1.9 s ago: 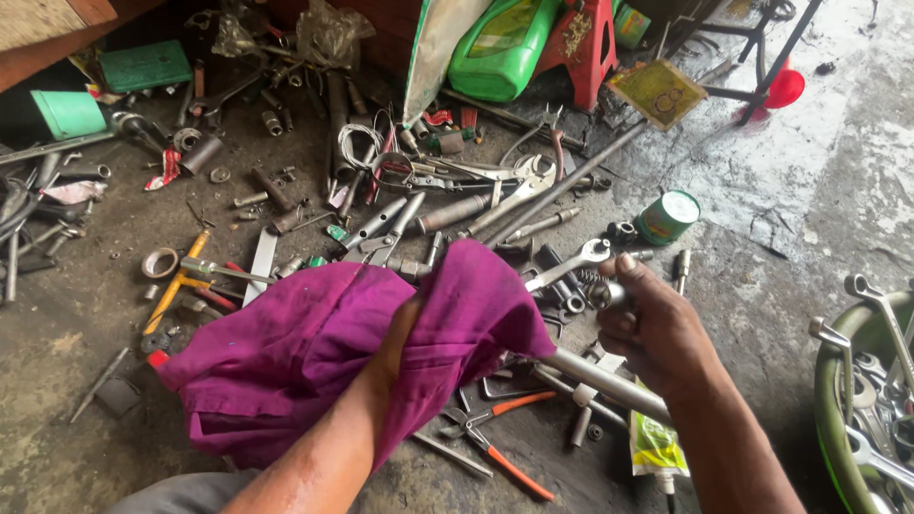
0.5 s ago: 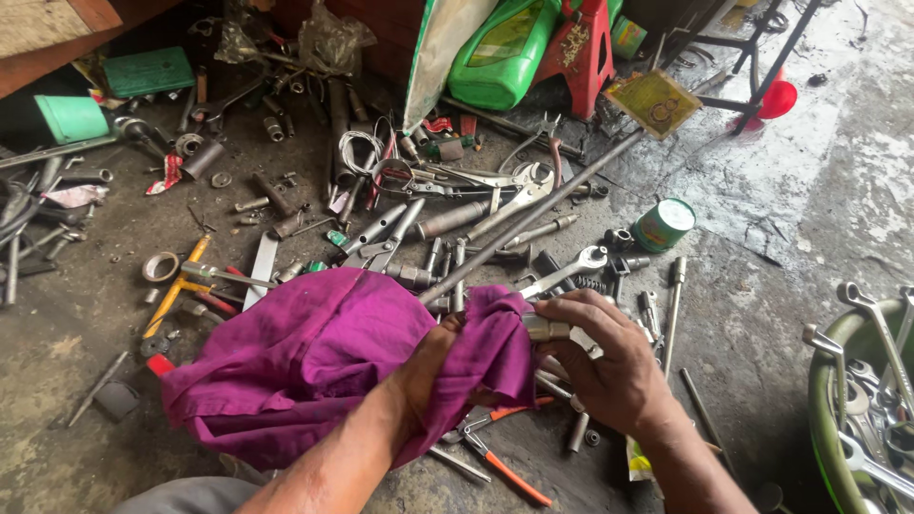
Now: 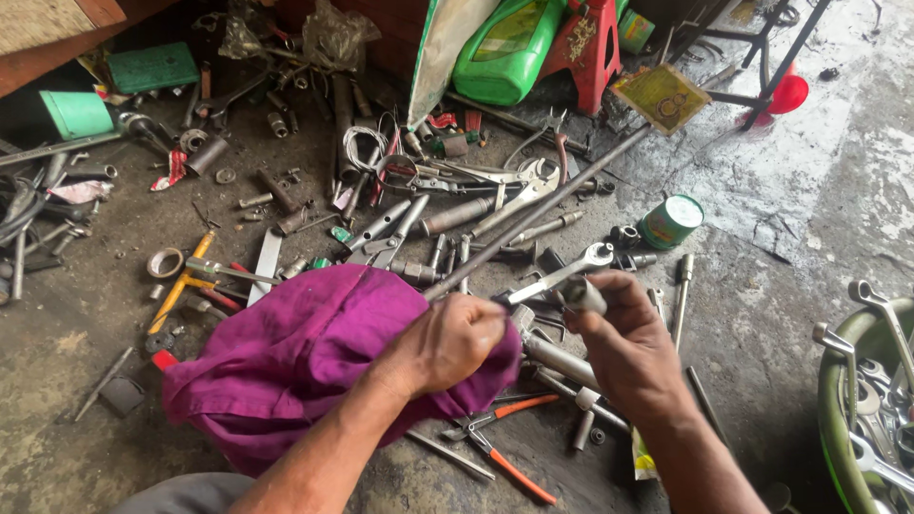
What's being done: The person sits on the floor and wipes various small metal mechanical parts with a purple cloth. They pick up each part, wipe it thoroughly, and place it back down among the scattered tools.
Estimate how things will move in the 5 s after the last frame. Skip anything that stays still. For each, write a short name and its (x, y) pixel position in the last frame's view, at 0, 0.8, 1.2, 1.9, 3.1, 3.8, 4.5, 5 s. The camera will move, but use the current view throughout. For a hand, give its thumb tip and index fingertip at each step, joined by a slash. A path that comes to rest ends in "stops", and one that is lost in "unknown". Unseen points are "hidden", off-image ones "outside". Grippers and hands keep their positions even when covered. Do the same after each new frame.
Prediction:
purple cloth: (314, 360) (363, 351) (359, 348) (427, 336) (383, 331) stops
wide chrome socket: (581, 296) (487, 295) (472, 280) (419, 246) (461, 280) (489, 296) (500, 288) (519, 294)
left hand: (497, 318)/(483, 340) (477, 259)/(501, 296) (447, 243)/(478, 269) (404, 214)/(421, 237) (449, 251)/(463, 273) (478, 261)/(492, 287) (472, 262)/(505, 283) (527, 301)/(526, 283)
right hand: (580, 314)/(583, 283) (647, 322)/(617, 328) (602, 317)/(611, 280) (590, 295)/(556, 294) (519, 327)/(510, 334) (525, 329)/(512, 317) (563, 314)/(553, 288) (555, 300)/(542, 297)

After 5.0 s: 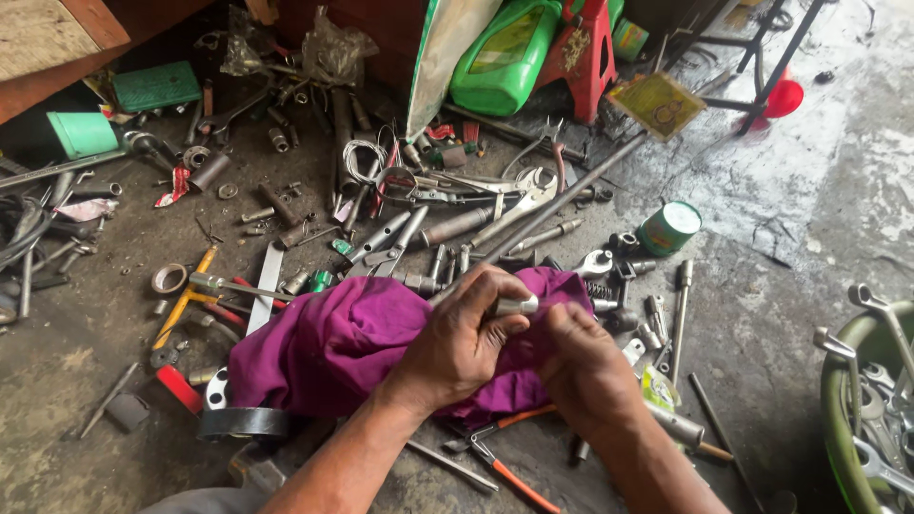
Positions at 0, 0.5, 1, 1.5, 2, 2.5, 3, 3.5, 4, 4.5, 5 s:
purple cloth: (386, 346) (384, 344) (372, 346) (377, 346) (372, 347) (371, 346) (444, 350) (374, 341) (375, 348) stops
wide chrome socket: (516, 304) (489, 300) (492, 299) (495, 299) (515, 301) (484, 280) (452, 258) (503, 299) (513, 306) (510, 310) (509, 325)
left hand: (524, 311)/(523, 293) (500, 319)/(506, 282) (496, 318)/(512, 302) (486, 312)/(507, 274) (485, 318)/(515, 298) (492, 304)/(504, 287) (481, 275)/(467, 243) (503, 315)/(511, 293) (515, 318)/(513, 298) (509, 326)/(517, 297) (515, 337)/(527, 311)
right hand: (553, 309)/(540, 307) (596, 300)/(584, 286) (518, 350)/(525, 323) (543, 336)/(549, 296) (533, 335)/(538, 310) (515, 359)/(516, 302) (592, 305)/(587, 286) (519, 337)/(523, 313) (537, 310)/(535, 298) (541, 321)/(540, 311) (530, 324)/(521, 318)

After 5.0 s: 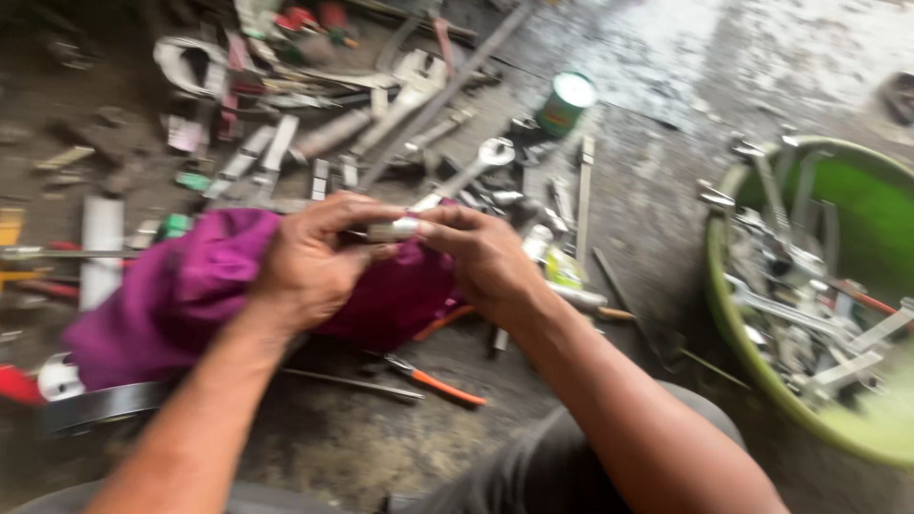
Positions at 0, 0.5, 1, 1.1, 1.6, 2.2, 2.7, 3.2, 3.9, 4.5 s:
purple cloth: (236, 286) (244, 282) (242, 276) (238, 274) (246, 279) (236, 283) (251, 278) (247, 290) (260, 300) (296, 284)
wide chrome socket: (394, 228) (389, 213) (390, 219) (386, 225) (396, 224) (387, 212) (399, 217) (397, 238) (412, 215) hidden
left hand: (403, 241)/(412, 209) (398, 224)/(400, 189) (388, 231)/(392, 200) (382, 226)/(396, 214) (397, 239)/(399, 209) (384, 217)/(389, 196) (403, 235)/(396, 192) (357, 204)/(368, 210) (417, 229)/(402, 237) (102, 121)/(107, 122)
right hand: (420, 223)/(411, 219) (419, 225)/(415, 198) (417, 224)/(414, 204) (415, 231)/(420, 213) (424, 223)/(422, 205) (417, 225)/(416, 208) (433, 225)/(426, 216) (383, 255)/(370, 231) (405, 248)/(419, 192) (424, 333)/(424, 320)

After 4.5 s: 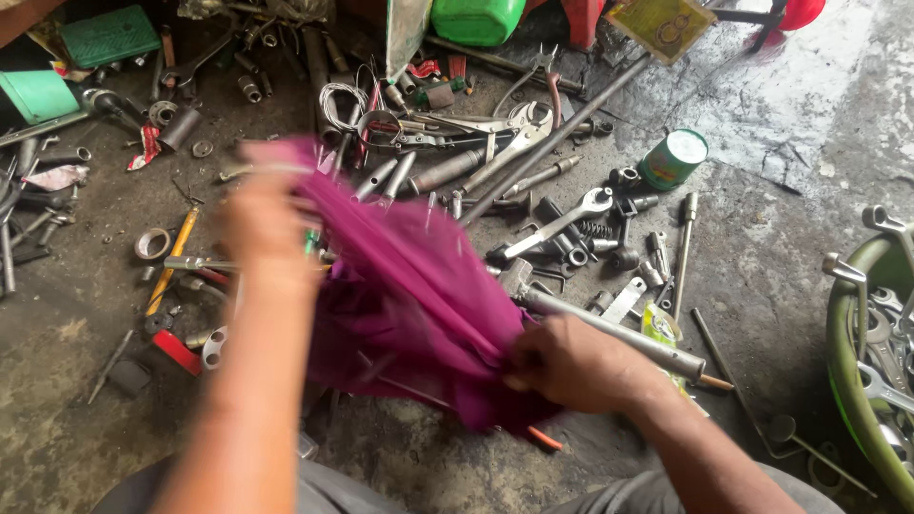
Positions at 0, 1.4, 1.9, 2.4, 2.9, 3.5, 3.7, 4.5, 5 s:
purple cloth: (407, 307) (469, 331) (435, 342) (438, 337) (453, 334) (441, 348) (445, 334) (458, 318) (431, 339)
wide chrome socket: hidden (487, 253) (497, 267) (483, 244) (464, 231) (486, 260) (449, 226) (472, 241) (483, 261)
left hand: (288, 158)/(291, 159) (492, 267)/(503, 225) (500, 274)/(515, 260) (483, 254)/(501, 236) (465, 241)/(474, 215) (481, 276)/(498, 254) (452, 239)/(453, 210) (463, 248)/(467, 228) (483, 256)/(494, 247)
right hand: (511, 370)/(511, 357) (596, 234)/(572, 243) (508, 291)/(505, 274) (518, 286)/(512, 262) (558, 261)/(548, 252) (504, 291)/(499, 272) (534, 292)/(524, 279) (575, 242)/(554, 230) (527, 292)/(515, 218)

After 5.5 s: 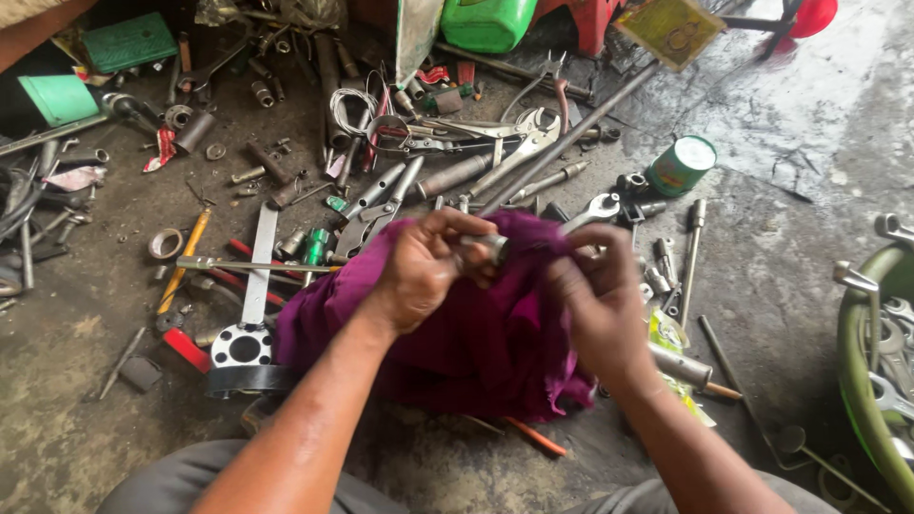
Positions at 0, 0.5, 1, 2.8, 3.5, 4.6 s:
purple cloth: (450, 326) (435, 345) (448, 329) (330, 273) (313, 276) (332, 315)
wide chrome socket: (486, 248) (511, 262) (494, 240) hidden hidden hidden
left hand: (481, 251)/(487, 233) (510, 282)/(508, 247) (489, 239)/(486, 228) (269, 220)/(280, 224) (328, 213)/(332, 202) (450, 220)/(456, 237)
right hand: (540, 269)/(557, 235) (533, 272)/(546, 230) (580, 238)/(575, 238) (872, 255)/(887, 230) (484, 287)/(480, 280) (522, 288)/(525, 279)

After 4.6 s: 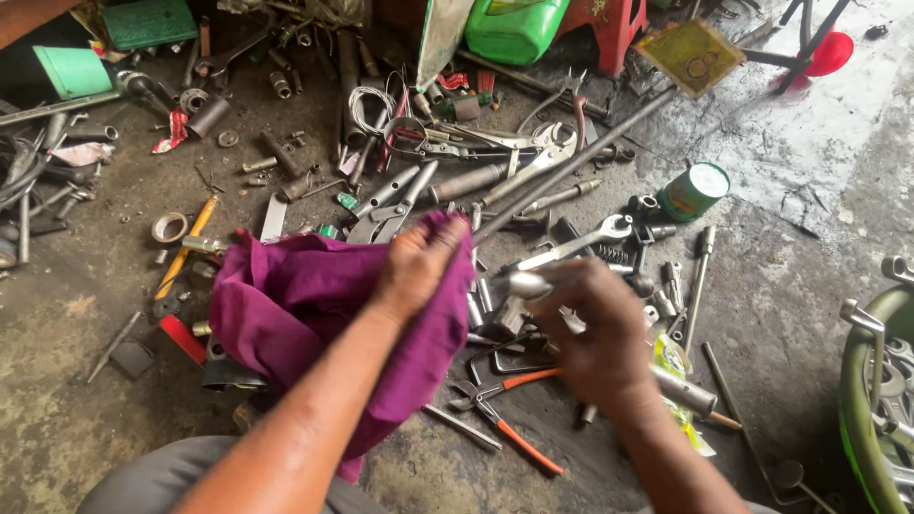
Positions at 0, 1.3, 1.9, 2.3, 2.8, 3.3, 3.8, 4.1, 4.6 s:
purple cloth: (343, 314) (385, 311) (370, 310) (373, 316) (382, 316) (375, 327) (358, 327) stops
narrow chrome socket: (527, 286) (593, 270) (561, 303) (615, 252) (586, 262) (559, 294) (550, 276) (523, 266) (502, 266)
left hand: (468, 226)/(473, 245) (514, 271)/(530, 277) (521, 295)/(541, 288) (481, 246)/(495, 247) (526, 290)/(543, 284) (545, 293)/(539, 289) (503, 298)/(476, 256) (540, 284)/(536, 262) (516, 283)/(511, 247)
right hand: (540, 302)/(544, 293) (613, 267)/(590, 256) (583, 281)/(575, 330) (613, 267)/(597, 250) (607, 259)/(550, 249) (568, 294)/(563, 315) (571, 265)/(542, 309) (574, 249)/(566, 260) (590, 266)/(597, 264)

